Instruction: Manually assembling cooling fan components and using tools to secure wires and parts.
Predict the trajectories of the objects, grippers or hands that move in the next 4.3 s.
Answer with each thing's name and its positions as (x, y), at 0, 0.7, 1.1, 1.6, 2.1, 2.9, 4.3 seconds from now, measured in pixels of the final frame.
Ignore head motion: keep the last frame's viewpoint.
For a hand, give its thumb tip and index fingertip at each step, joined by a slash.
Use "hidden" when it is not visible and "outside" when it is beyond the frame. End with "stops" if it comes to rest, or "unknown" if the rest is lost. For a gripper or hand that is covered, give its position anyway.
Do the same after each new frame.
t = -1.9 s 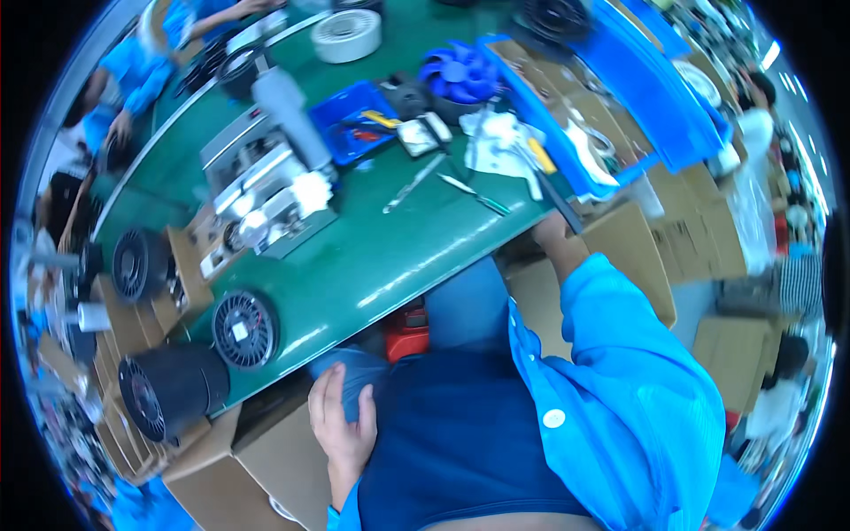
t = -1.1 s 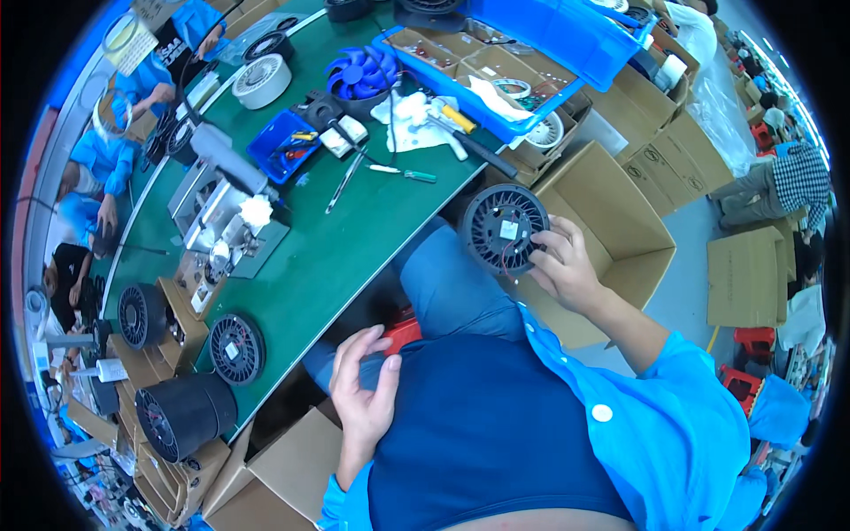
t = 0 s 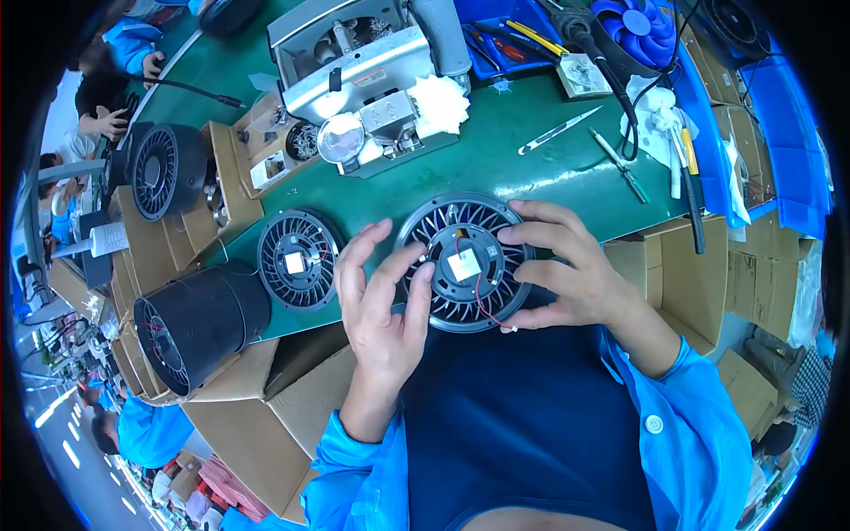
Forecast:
round black fan grille cover with wires: (462, 263) (461, 254) (460, 260) (462, 256) (459, 253) (447, 263) (464, 240)
grey electric screwdriver: (441, 33) (440, 1) (516, 32) (510, 53) (473, 100) (587, 153) (595, 37)
left hand: (421, 271)/(409, 247) (466, 306)/(388, 226) (482, 329)/(390, 221) (487, 328)/(396, 221) (488, 327)/(390, 223) (449, 301)/(439, 302) (481, 252)/(470, 256)
right hand: (512, 317)/(524, 275) outside outside (703, 85)/outside (668, 169)/(375, 55) (666, 209)/(523, 106) (633, 2)/outside

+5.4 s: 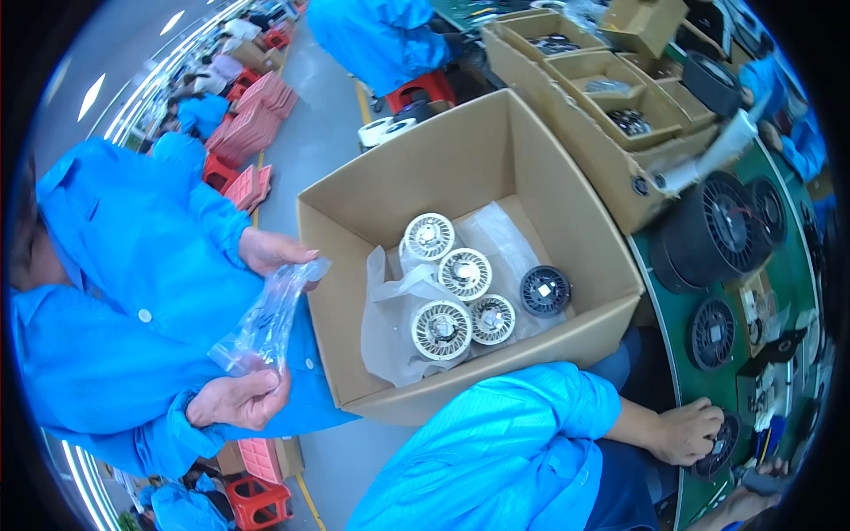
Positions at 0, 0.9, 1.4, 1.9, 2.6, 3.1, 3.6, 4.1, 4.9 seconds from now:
black fan housing with blue blades: (711, 445) (699, 420) hidden hidden (714, 437) (714, 437) (706, 435) (702, 425) (701, 414)
round black fan grille cover with wires: (717, 445) (701, 416) hidden hidden (722, 441) (722, 441) (714, 435) (710, 424) (709, 414)
grey electric screwdriver: (764, 482) (775, 441) (783, 432) hidden (799, 401) (790, 394) stops
left hand: (696, 457)/(694, 448) (679, 417)/(685, 417) (699, 407)/(703, 397) (720, 440)/(738, 424) (779, 361)/(776, 356) (789, 324)/(784, 310) (672, 444)/(735, 407) (663, 431)/(730, 407) (666, 422)/(734, 376)

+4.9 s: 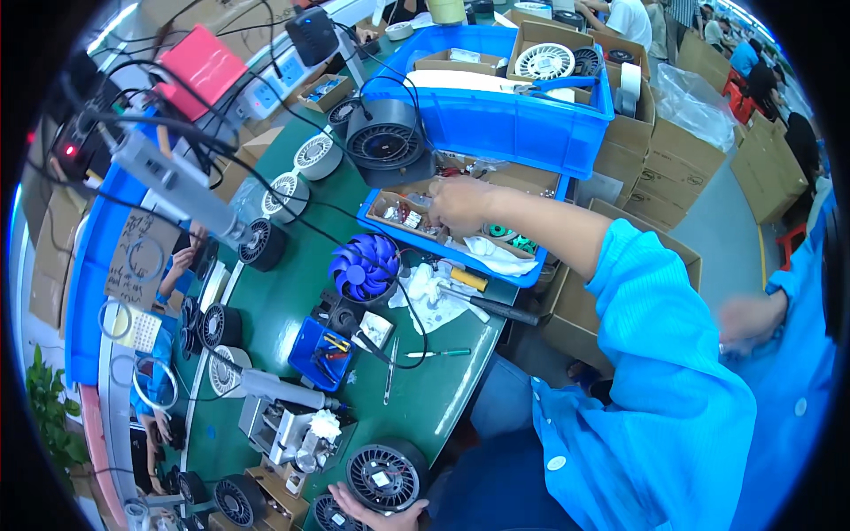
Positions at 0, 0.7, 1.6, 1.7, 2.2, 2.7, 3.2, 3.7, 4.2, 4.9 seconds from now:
left hand: (422, 491)/(340, 485) (430, 490)/(340, 483) (416, 486)/(339, 494) (411, 491)/(339, 496) (411, 486)/(338, 496) (422, 479)/(346, 487) (420, 476)/(348, 482) (432, 482)/(349, 487) stops
right hand: (447, 222)/(439, 226) (558, 232)/(573, 216) (436, 417)/(437, 401) (419, 432)/(417, 420) (426, 383)/(419, 368) (435, 263)/(425, 250) (484, 340)/(487, 324) (464, 271)/(467, 252) (399, 444)/(384, 442) (393, 437)/(386, 437)

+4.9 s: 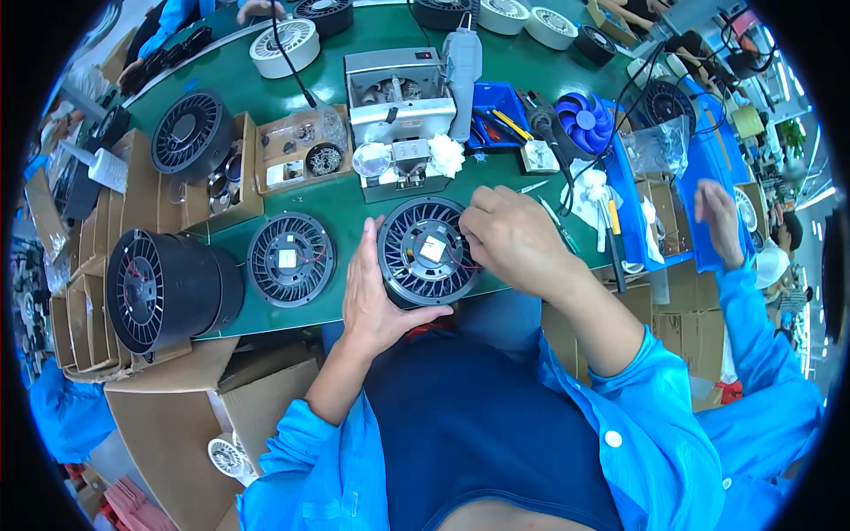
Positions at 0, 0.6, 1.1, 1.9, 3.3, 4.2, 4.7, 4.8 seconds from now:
round black fan grille cover with wires: (432, 248) (436, 246) (525, 235) (519, 228) (519, 228) (519, 228) (517, 234) (531, 236)
yellow cylindrical battery: hidden hidden (430, 251) (431, 248) (54, 338) hidden hidden hidden
left hand: (445, 312)/(364, 219) (444, 310)/(361, 220) (446, 311)/(363, 227) (452, 305)/(367, 226) (57, 355)/(53, 345) (51, 268)/(52, 262) unknown
right hand: (479, 240)/(477, 233) (480, 222)/(478, 205) (564, 234)/(567, 222) (436, 259)/(431, 239) (413, 322)/(382, 277) (530, 290)/(538, 264) (523, 287)/(528, 271) (530, 286)/(539, 272)

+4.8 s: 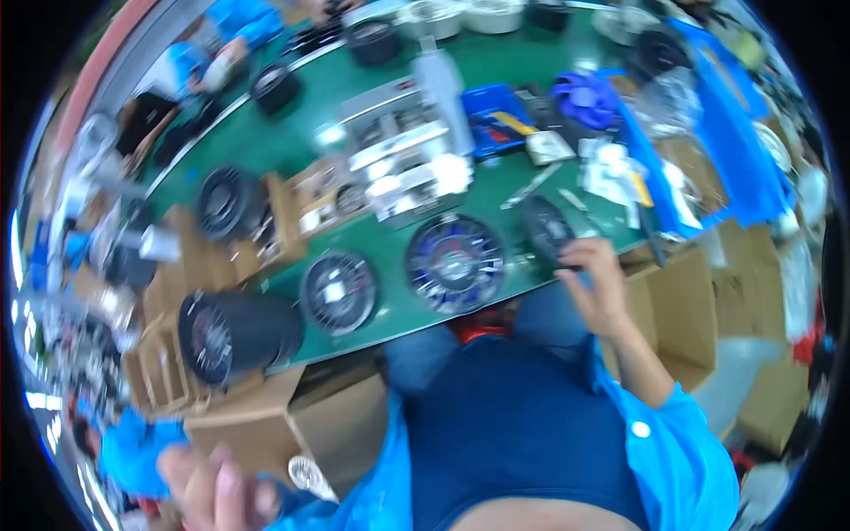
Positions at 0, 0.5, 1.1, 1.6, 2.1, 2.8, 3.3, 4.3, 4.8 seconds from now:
black fan housing with blue blades: (456, 264) (456, 264) (475, 261) (182, 350) (202, 333) (194, 337) (198, 318) hidden hidden
round black fan grille cover with wires: (547, 232) (344, 289) (346, 303) stops
left hand: (273, 488)/(221, 452) (338, 363)/(308, 331) (468, 331)/(414, 267) (241, 357)/(150, 378) (154, 421)/(136, 397) (242, 377)/(164, 330) (247, 366)/(160, 332) (516, 391)/(547, 328) (561, 282)/(570, 251)
right hand: (562, 280)/(566, 265) (384, 338)/(374, 326) (515, 255)/(512, 227) (200, 323)/(191, 280) (279, 312)/(250, 252) (258, 345)/(205, 262) (272, 347)/(236, 261) (717, 314)/(719, 310) (671, 312)/(668, 311)

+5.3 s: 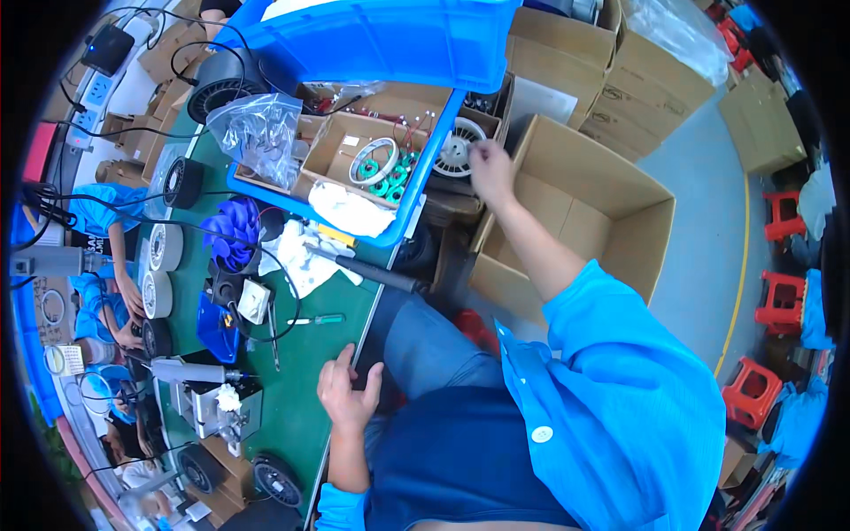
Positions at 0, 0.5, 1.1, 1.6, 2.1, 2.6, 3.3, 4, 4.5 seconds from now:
black fan assembly with grille and wires: hidden hidden (364, 393) (283, 447) (286, 450) (294, 447) (300, 433) (298, 433) (305, 435)
left hand: (374, 365)/(352, 347) (374, 427)/(359, 411) (361, 461)/(303, 426) (289, 492)/(260, 481) (280, 488)/(272, 485) (284, 479)/(278, 480) (279, 437)/(269, 432) (315, 439)/(304, 436) (324, 449)/(315, 447)
right hand: (468, 153)/(473, 153) (427, 238)/(439, 230) (389, 385)/(381, 358) (311, 426)/(301, 397) (311, 440)/(302, 402) (319, 445)/(308, 399) (322, 430)/(309, 426) (320, 434)/(310, 430) (337, 441)/(318, 441)

